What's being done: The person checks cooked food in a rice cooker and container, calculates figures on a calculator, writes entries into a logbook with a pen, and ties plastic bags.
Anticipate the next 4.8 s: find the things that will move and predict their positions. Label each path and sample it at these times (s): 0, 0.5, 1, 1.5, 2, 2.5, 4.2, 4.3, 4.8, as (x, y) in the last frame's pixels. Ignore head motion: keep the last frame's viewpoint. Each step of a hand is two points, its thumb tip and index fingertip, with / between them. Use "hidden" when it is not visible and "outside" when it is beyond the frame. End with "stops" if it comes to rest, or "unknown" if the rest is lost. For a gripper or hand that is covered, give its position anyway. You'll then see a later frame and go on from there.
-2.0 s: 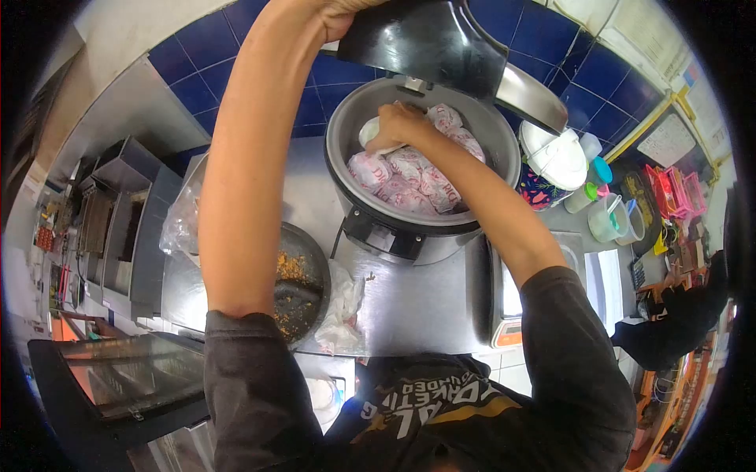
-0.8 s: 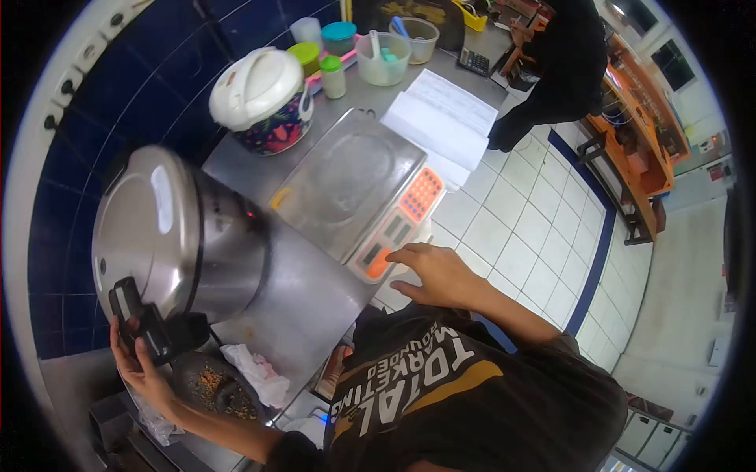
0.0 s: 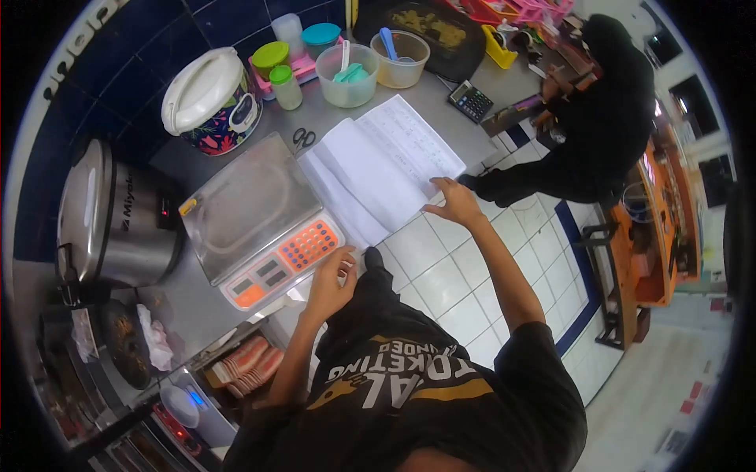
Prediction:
left hand: (355, 267)/(353, 248) (401, 209)/(395, 194) (449, 164)/(434, 138) unknown
right hand: (425, 209)/(433, 180) (448, 166)/(452, 161) (487, 112)/(489, 103) (483, 113)/(480, 100) (483, 111)/(480, 95) (481, 121)/(474, 105) (478, 129)/(470, 115) (479, 128)/(471, 113) (495, 116)/(490, 103)

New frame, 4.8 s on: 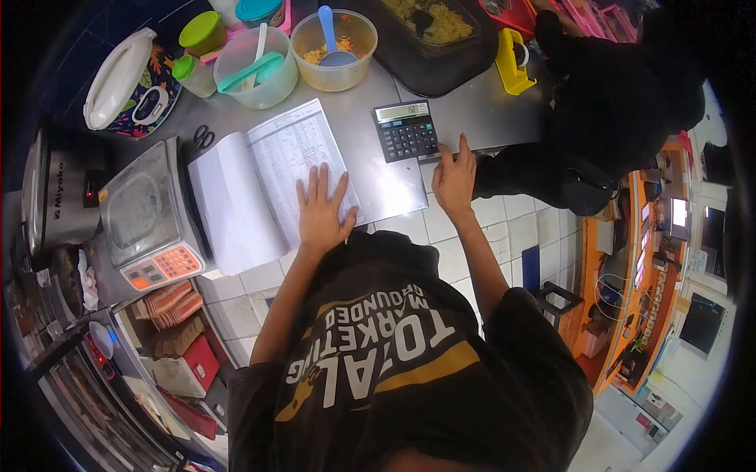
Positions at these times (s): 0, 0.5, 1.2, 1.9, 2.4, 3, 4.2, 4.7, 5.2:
green striped pen: hidden hidden hidden hidden hidden hidden (288, 177) (337, 151) (343, 150)
right hand: (444, 164)/(444, 144) (434, 156)/(436, 132) (424, 161)/(414, 138) (435, 169)/(430, 146) (315, 194)/(310, 180) (323, 190)/(318, 176) (291, 194)/(299, 188) (319, 146)/(322, 143) (319, 146)/(325, 143)

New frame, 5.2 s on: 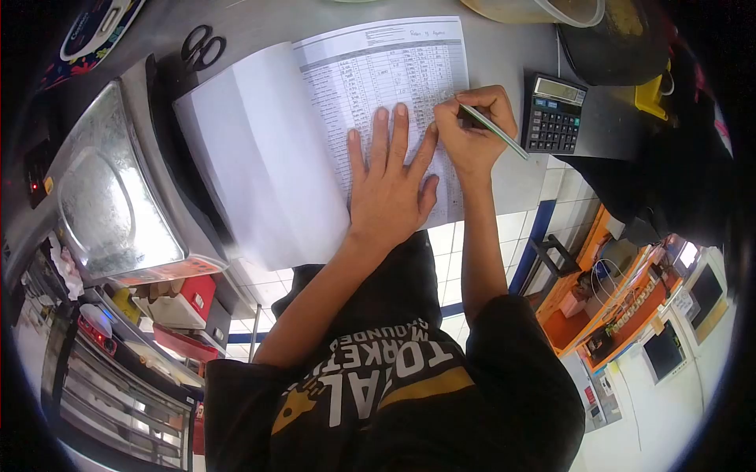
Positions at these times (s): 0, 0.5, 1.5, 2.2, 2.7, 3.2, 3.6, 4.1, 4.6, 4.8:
green striped pen: (494, 131) (486, 132) (480, 134) (473, 136) (472, 138) (468, 137) (468, 138) (463, 137) (351, 116) (335, 143)
right hand: (446, 102)/(461, 103) (444, 102)/(461, 102) (447, 100)/(462, 103) (449, 101)/(467, 106) (452, 102)/(467, 106) (452, 101)/(467, 106) (454, 101)/(467, 106) (448, 103)/(463, 105) (385, 131)/(395, 111) (414, 126)/(427, 109)

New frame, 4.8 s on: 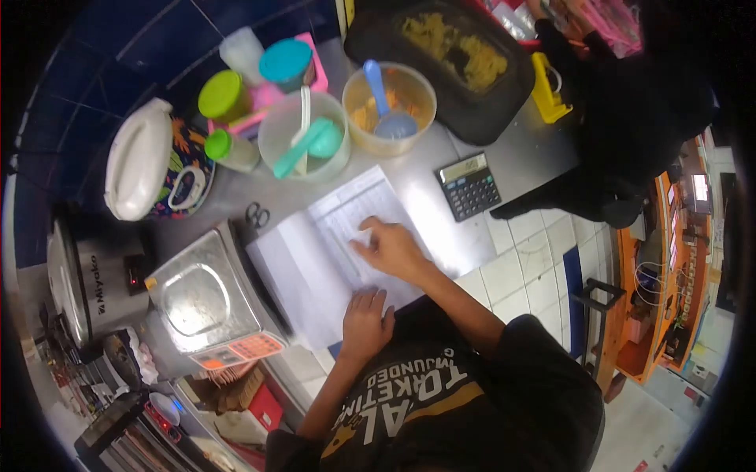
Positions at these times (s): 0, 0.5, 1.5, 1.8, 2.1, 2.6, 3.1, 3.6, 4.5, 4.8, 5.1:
black mesh food cover: (446, 61) (458, 54) (514, 31) (511, 29) (509, 29) (499, 36) (481, 46) (474, 61) stops
metal tray of scrambled eggs: (454, 50) (454, 50) (469, 48) (480, 59) (506, 83) (548, 144) (569, 176) (572, 179) (180, 298) stops
left hand: (390, 309)/(383, 291) (466, 178)/(453, 162) (463, 74)/(464, 66) (444, 60)/(449, 50) (435, 54)/(442, 42) (427, 77)/(434, 64) (422, 93)/(431, 95) (436, 126)/(445, 127) (316, 383)/(320, 375) (313, 380)/(317, 373) (313, 375)/(318, 369)
right hand: (366, 236)/(371, 226) (520, 108)/(507, 114) (491, 76)/(483, 78) (498, 91)/(491, 91) (525, 120)/(513, 120) (567, 189)/(552, 188) (587, 227)/(572, 225) (607, 239)/(597, 224) (207, 287)/(220, 283) (200, 291)/(237, 258) (214, 263)/(262, 239)

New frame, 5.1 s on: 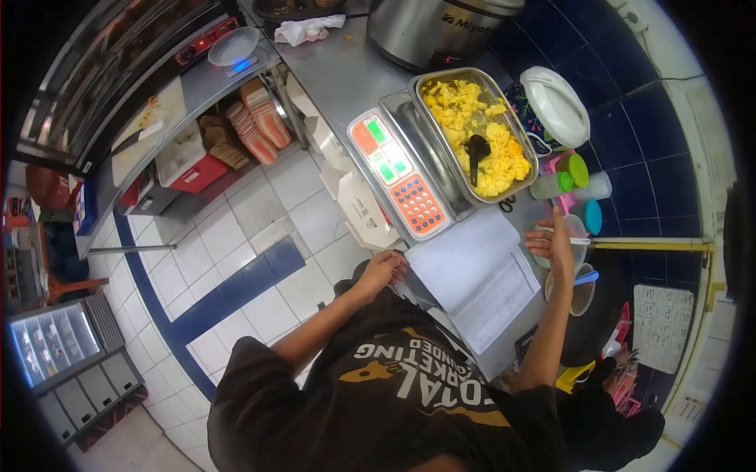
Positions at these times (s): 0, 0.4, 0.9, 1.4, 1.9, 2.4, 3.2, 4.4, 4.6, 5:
metal tray of scrambled eggs: (475, 135) (475, 135) (475, 135) (475, 135) (475, 135) (475, 135) (465, 141) (468, 153) stops
black plastic scoop: (476, 153) (476, 153) (476, 153) (476, 153) (476, 153) (476, 153) (488, 158) (483, 154) (465, 159) (501, 160)
left hand: (397, 258)/(405, 262) (395, 259)/(403, 264) (394, 261)/(402, 264) (405, 263)/(412, 267) (411, 265)/(417, 269) (460, 154)/(456, 143) (415, 144)/(415, 147) (418, 148)/(416, 167) stops
right hand: (556, 206)/(539, 223) (551, 205)/(533, 221) (542, 205)/(525, 221) (533, 242)/(518, 252) (517, 263)/(507, 270) (515, 230)/(511, 233) (514, 173)/(519, 162) (477, 174)/(481, 169) (459, 179)/(463, 171) (494, 181)/(496, 176)

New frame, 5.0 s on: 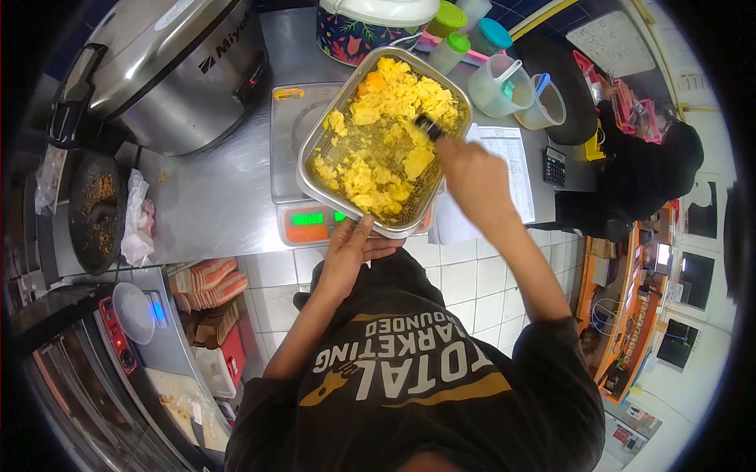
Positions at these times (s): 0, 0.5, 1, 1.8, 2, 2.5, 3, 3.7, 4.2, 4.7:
black plastic scoop: (428, 126) (426, 131) (437, 113) (350, 156) (386, 81) (356, 137) (386, 116) (382, 86) (400, 74) (393, 112)
left hand: (365, 215)/(379, 218) (365, 213)/(377, 219) (364, 212)/(377, 214) (366, 211)/(377, 211) (367, 212)/(377, 211) (367, 211)/(378, 211) (367, 210)/(378, 210) (367, 209)/(376, 212) (367, 209)/(377, 216) (351, 208)/(346, 201)
right hand: (451, 161)/(447, 155) (452, 157)/(449, 153) (468, 133)/(464, 129) (384, 173)/(381, 167) (403, 117)/(402, 114) (392, 156)/(389, 151) (419, 143)/(409, 133) (401, 114)/(398, 110) (424, 106)/(417, 94) (460, 95)/(470, 91)

